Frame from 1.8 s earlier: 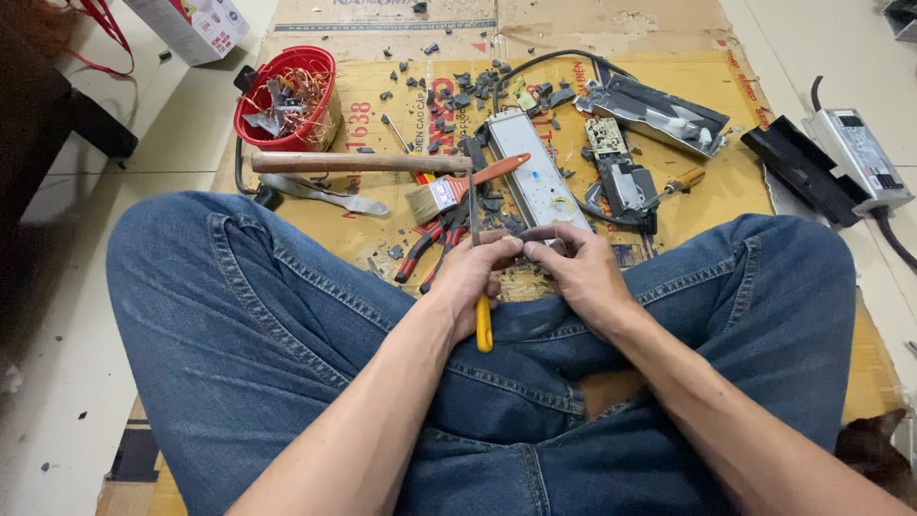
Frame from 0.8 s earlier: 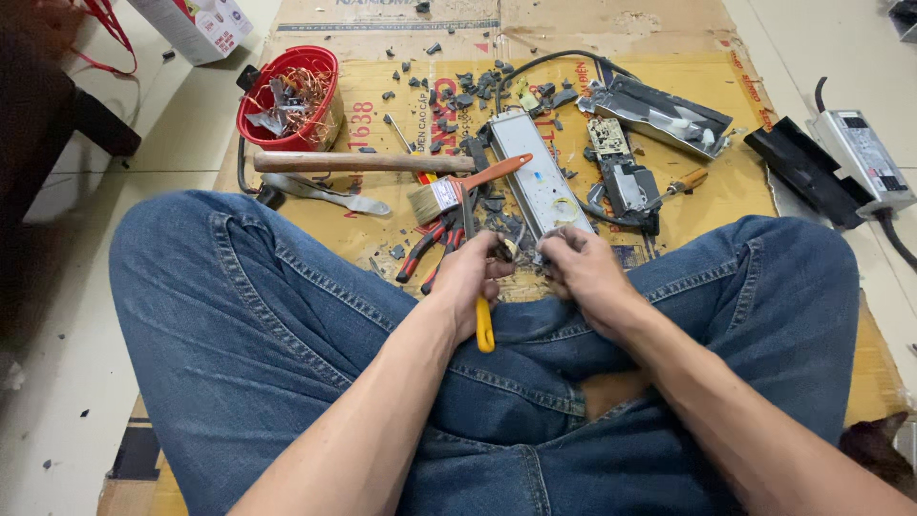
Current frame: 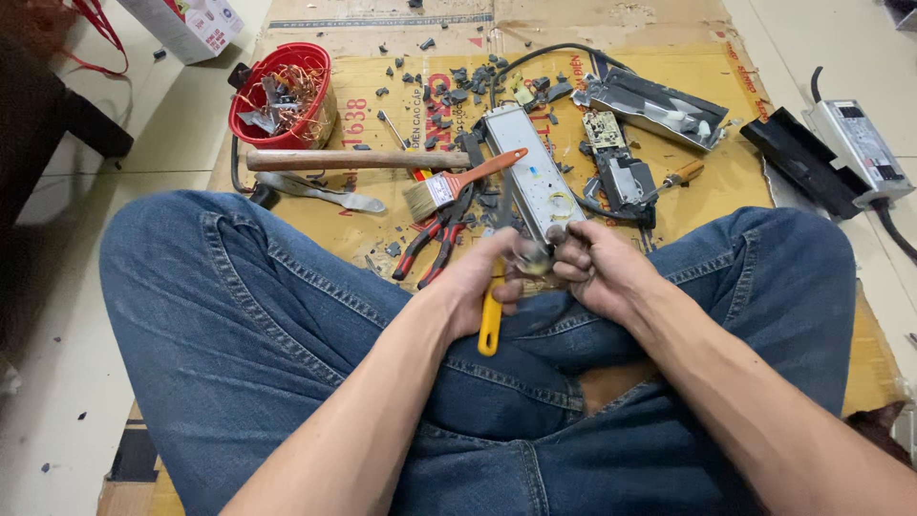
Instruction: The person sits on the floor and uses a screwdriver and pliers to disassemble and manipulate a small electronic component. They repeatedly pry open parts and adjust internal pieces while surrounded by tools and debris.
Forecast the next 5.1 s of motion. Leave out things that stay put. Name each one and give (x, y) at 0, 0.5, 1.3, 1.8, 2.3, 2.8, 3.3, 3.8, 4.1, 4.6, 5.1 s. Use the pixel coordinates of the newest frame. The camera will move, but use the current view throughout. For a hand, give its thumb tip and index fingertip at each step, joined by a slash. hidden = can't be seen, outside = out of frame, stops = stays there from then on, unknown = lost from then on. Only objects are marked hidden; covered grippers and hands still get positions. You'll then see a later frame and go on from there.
yellow-handled knife: (497, 269) (504, 281) (475, 261) (459, 267) (475, 261) (486, 259) (484, 288) (477, 259) stops
small yellow-taped transformer: (532, 258) (552, 289) (517, 239) (497, 240) (524, 243) (534, 248) (534, 260) (508, 229) (508, 250) (504, 247) (503, 243)
thin copper wire strand: (552, 251) (572, 283) hidden hidden (540, 237) (540, 233) (545, 235) (542, 235) (506, 230) hidden hidden
left hand: (531, 251)/(533, 252) (552, 280)/(543, 281) (511, 225)/(515, 238) (490, 237)/(488, 247) (512, 235)/(503, 247) (532, 230)/(526, 233) (537, 249)/(529, 260) (507, 220)/(509, 243) (505, 235)/(508, 250) (511, 240)/(502, 251) (502, 225)/(499, 243)
right hand: (560, 224)/(571, 228) (574, 212)/(584, 220) (581, 209)/(573, 231) (599, 196)/(588, 219) (539, 244)/(531, 255) (537, 250)/(525, 252) (533, 238)/(525, 239) (564, 214)/(566, 221) (515, 252)/(519, 254) (582, 201)/(586, 213) (542, 200)/(536, 224)

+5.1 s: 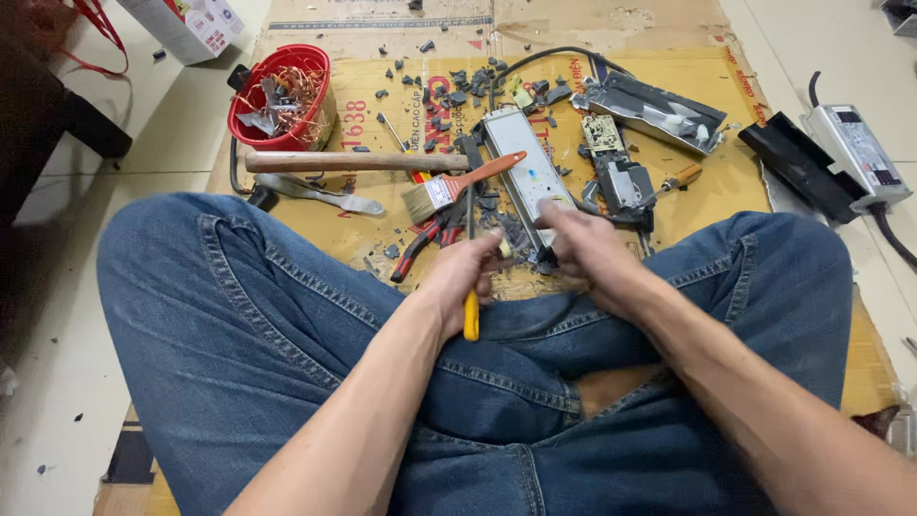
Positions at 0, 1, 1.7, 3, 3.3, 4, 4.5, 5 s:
yellow-handled knife: (471, 264) (463, 255) (445, 265) (456, 246) stops
small yellow-taped transformer: (502, 245) (494, 241) (458, 226) hidden hidden (482, 255) stops
thin copper wire strand: hidden (545, 284) hidden (511, 240) (527, 288) (473, 199) (454, 174) (473, 191)
left hand: (501, 228)/(498, 246) (493, 228)/(489, 232) (448, 214)/(463, 228) (528, 208)/(543, 235) (531, 254)/(547, 264) (417, 192)/(414, 195) (418, 145)/(422, 155) (468, 184)/(472, 192)
right hand: (541, 202)/(535, 227) (530, 226)/(543, 241) (569, 192)/(568, 213) (521, 259)/(500, 221) (515, 196)/(516, 223) (538, 172)/(520, 192) (488, 166)/(481, 167) (470, 181)/(462, 185)

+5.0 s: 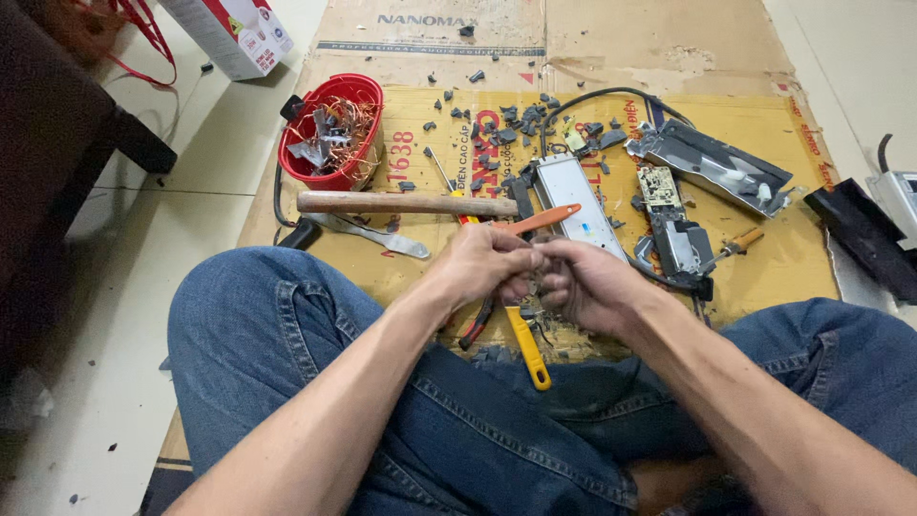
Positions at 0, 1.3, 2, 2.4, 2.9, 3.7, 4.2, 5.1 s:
yellow-handled knife: (514, 312) (514, 312) (499, 329) (501, 300) (570, 302) (538, 327) (548, 309) (540, 291)
small yellow-taped transformer: (530, 311) (524, 319) (614, 287) (620, 278) (609, 282) (610, 287) (619, 279) (605, 294)
left hand: (535, 257)/(535, 261) (465, 187)/(435, 198) (512, 311)/(484, 280) (511, 304)/(495, 276) (576, 313)/(565, 311) (579, 298)/(567, 307) (604, 286)/(578, 295) (568, 264)/(568, 268)
right hand: (533, 248)/(523, 250) (520, 342)/(513, 308) (608, 292)/(600, 290) (606, 289)/(618, 281) (614, 288)/(614, 278) (606, 288)/(612, 273) (606, 288)/(610, 274) (603, 308)/(599, 285)

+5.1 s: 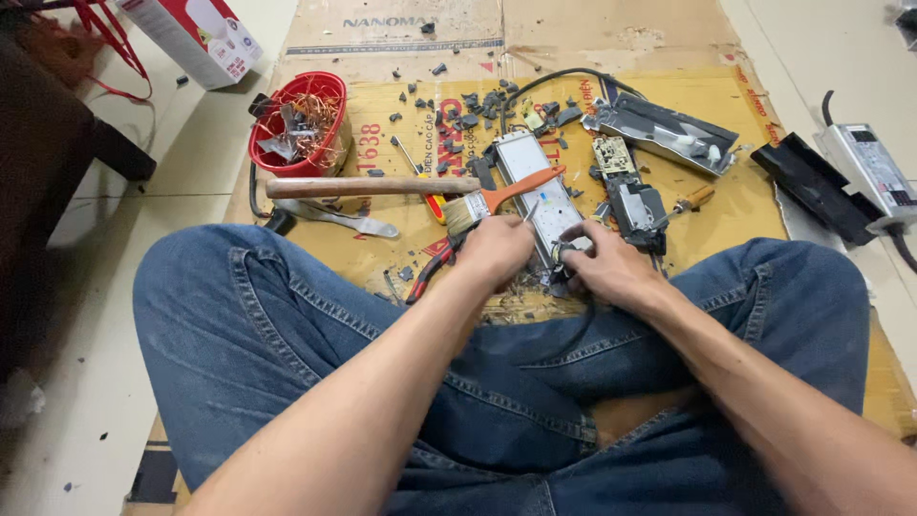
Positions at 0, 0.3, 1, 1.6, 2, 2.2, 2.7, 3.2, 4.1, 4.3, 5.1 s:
yellow-handled knife: (504, 251) (508, 314) (534, 302) (552, 300) (561, 284) (565, 285) (568, 285) stops
small yellow-taped transformer: (567, 252) (578, 257) (587, 246) (607, 247) stops
left hand: (528, 223)/(531, 229) (539, 234)/(542, 242) (579, 252)/(576, 245) (594, 252)/(598, 247) (597, 250)/(583, 238) (611, 254)/(598, 241) (601, 252)/(599, 240) (590, 245)/(590, 237) (592, 252)/(592, 242) stops
right hand: (561, 259)/(560, 242) (566, 259)/(583, 240) (590, 243)/(581, 236) (616, 234)/(600, 241) (609, 233)/(601, 254) (609, 241)/(604, 260) (611, 237)/(608, 262) (606, 229)/(598, 244) (609, 233)/(586, 253) (611, 227)/(588, 249) (603, 231)/(587, 247)

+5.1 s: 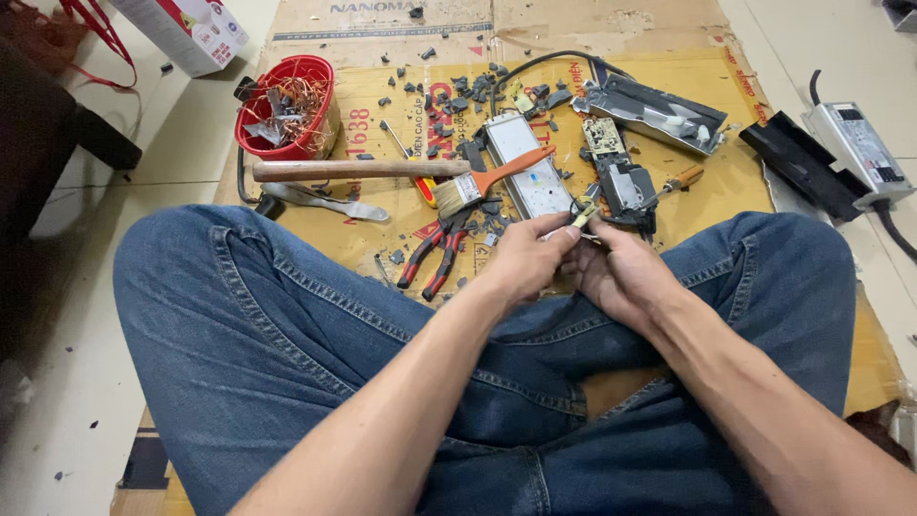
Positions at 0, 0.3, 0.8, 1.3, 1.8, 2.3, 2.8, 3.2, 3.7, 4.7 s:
small yellow-taped transformer: (583, 221) (579, 220) (574, 221) (573, 220) (573, 224) (568, 224) (567, 223) (567, 223) (562, 223) (559, 231)
left hand: (579, 227)/(571, 214) (570, 223)/(571, 216) (570, 225)/(563, 213) (573, 225)/(565, 220) (569, 227)/(563, 221) (546, 215)/(542, 214) (564, 229)/(558, 213) (572, 230)/(557, 214) (566, 229)/(552, 209) (555, 231)/(548, 222)
right hand: (584, 206)/(568, 223) (577, 221)/(580, 218) (572, 223)/(577, 224) (575, 221)/(581, 219) (570, 226)/(577, 223) (572, 223)/(578, 221) (554, 237)/(574, 222) (549, 234)/(574, 223) (552, 248)/(574, 225) (552, 242)/(567, 229)

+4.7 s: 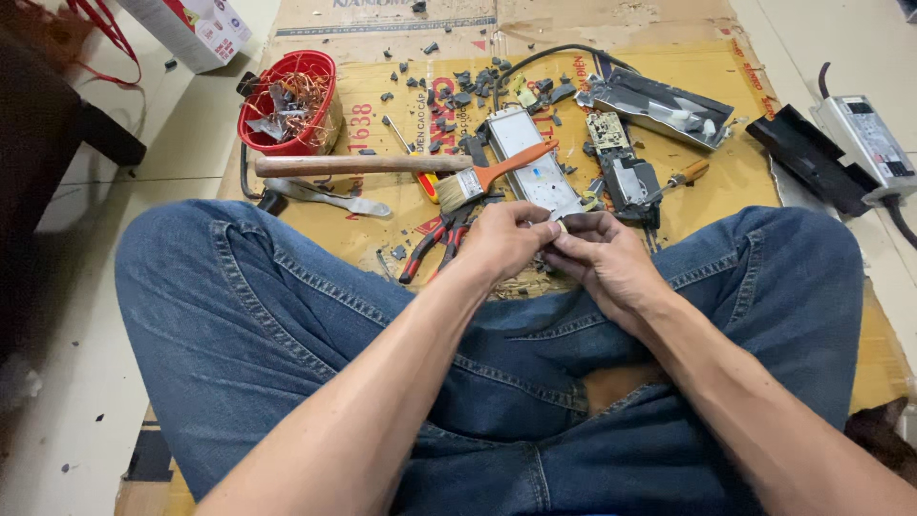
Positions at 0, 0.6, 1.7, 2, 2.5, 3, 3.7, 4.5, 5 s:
yellow-handled knife: (537, 244) (540, 243) (543, 244) (543, 243) (546, 242) (547, 240) (541, 241) (511, 248) (514, 216)
left hand: (556, 227)/(550, 217) (563, 230)/(549, 213) (572, 233)/(562, 210) (569, 235)/(565, 218) (567, 234)/(561, 212) (576, 232)/(570, 206) (566, 230)/(570, 209) (562, 203)/(556, 196) (566, 226)/(557, 221)
right hand: (554, 237)/(569, 224) (552, 235)/(574, 223) (558, 233)/(580, 217) (560, 237)/(581, 221) (559, 234)/(583, 219) (557, 233)/(579, 219) (559, 233)/(579, 217) (557, 222)/(566, 218) (562, 218)/(556, 213)

